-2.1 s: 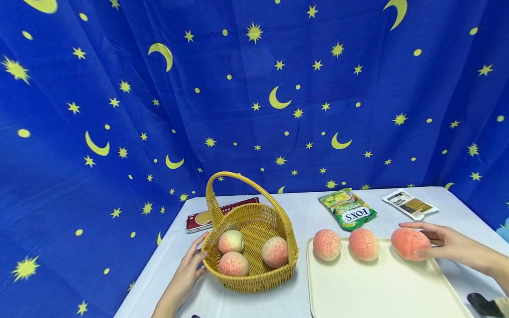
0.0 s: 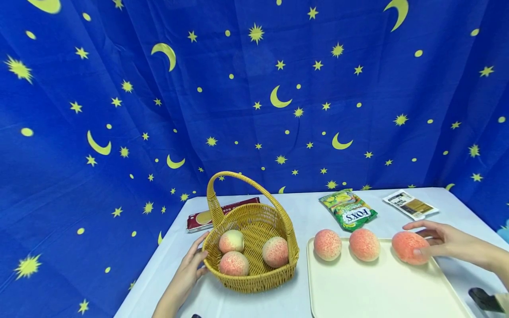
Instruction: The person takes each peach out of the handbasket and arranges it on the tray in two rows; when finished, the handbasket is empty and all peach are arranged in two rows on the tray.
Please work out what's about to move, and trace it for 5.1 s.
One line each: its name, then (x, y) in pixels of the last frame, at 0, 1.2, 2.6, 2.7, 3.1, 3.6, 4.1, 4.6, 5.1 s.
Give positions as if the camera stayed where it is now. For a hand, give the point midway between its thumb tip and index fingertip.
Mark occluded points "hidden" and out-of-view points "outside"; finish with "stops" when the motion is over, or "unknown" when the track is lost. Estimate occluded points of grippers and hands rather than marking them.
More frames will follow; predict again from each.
pink peach: (275, 252) (275, 252) (275, 252) (275, 252) (275, 253) (274, 249) (276, 227) (300, 215) (323, 223)
right hand: (409, 237) (326, 207) (268, 244) (268, 246) (270, 254) (268, 251) (272, 226) (295, 213) (319, 218)

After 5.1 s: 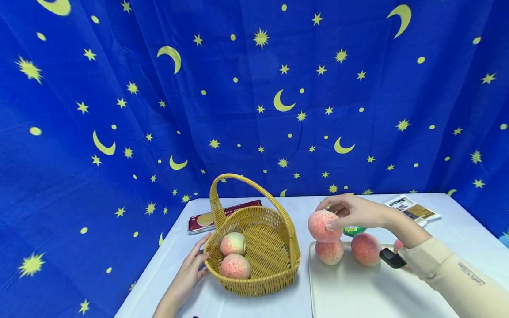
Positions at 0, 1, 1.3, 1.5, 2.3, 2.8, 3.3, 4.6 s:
pink peach: (325, 226) (349, 278) (347, 286) (345, 293) (342, 298) (341, 295) (340, 294) (335, 295)
right hand: (321, 221) (345, 267) (342, 274) (341, 282) (338, 288) (334, 279) (339, 287) (325, 225)

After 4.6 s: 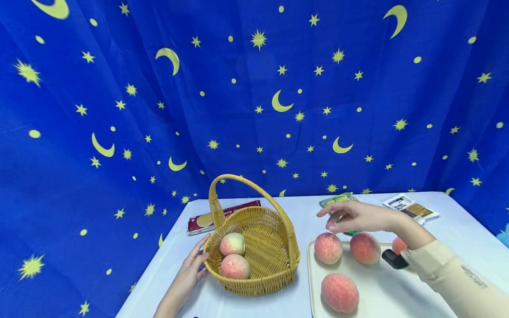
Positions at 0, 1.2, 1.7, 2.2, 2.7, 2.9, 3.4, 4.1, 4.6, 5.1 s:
pink and pale yellow peach: (232, 246) (232, 246) (232, 246) (233, 245) (235, 245) (236, 245) (237, 243) (254, 220) (276, 212) (309, 211)
right hand: (323, 225) (231, 208) (227, 220) (228, 238) (231, 241) (231, 241) (231, 242) (249, 217) (273, 208) (306, 207)

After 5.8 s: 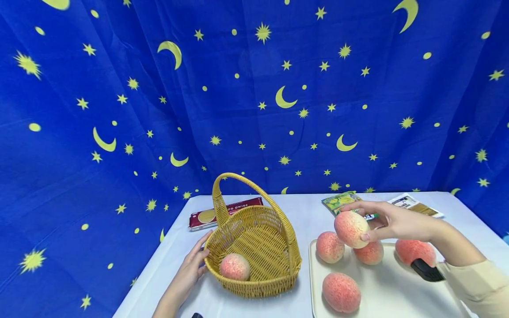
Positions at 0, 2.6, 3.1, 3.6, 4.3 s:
pink and pale yellow peach: (352, 229) hidden hidden (393, 291) (393, 291)

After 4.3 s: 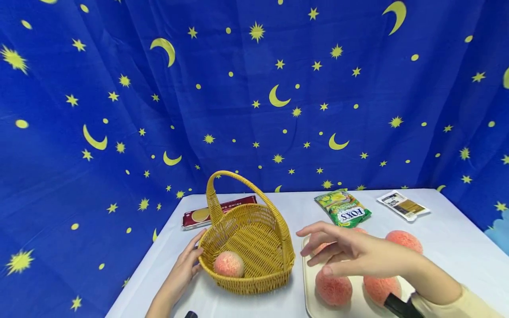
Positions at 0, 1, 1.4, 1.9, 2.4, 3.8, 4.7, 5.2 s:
pink peach: (229, 265) (229, 265) (229, 265) (229, 265) (229, 265) (226, 245) (304, 229) (367, 234)
right hand: (312, 251) (214, 255) (211, 255) (209, 254) (215, 262) (213, 246) (299, 227) (360, 227)

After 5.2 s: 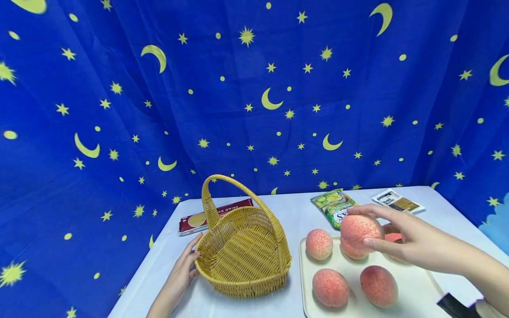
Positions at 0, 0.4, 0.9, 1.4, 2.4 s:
pink peach: (362, 233) (400, 248) (425, 274) (430, 287) (431, 285)
right hand: (354, 227) (393, 243) (418, 265) (420, 277) (427, 275)

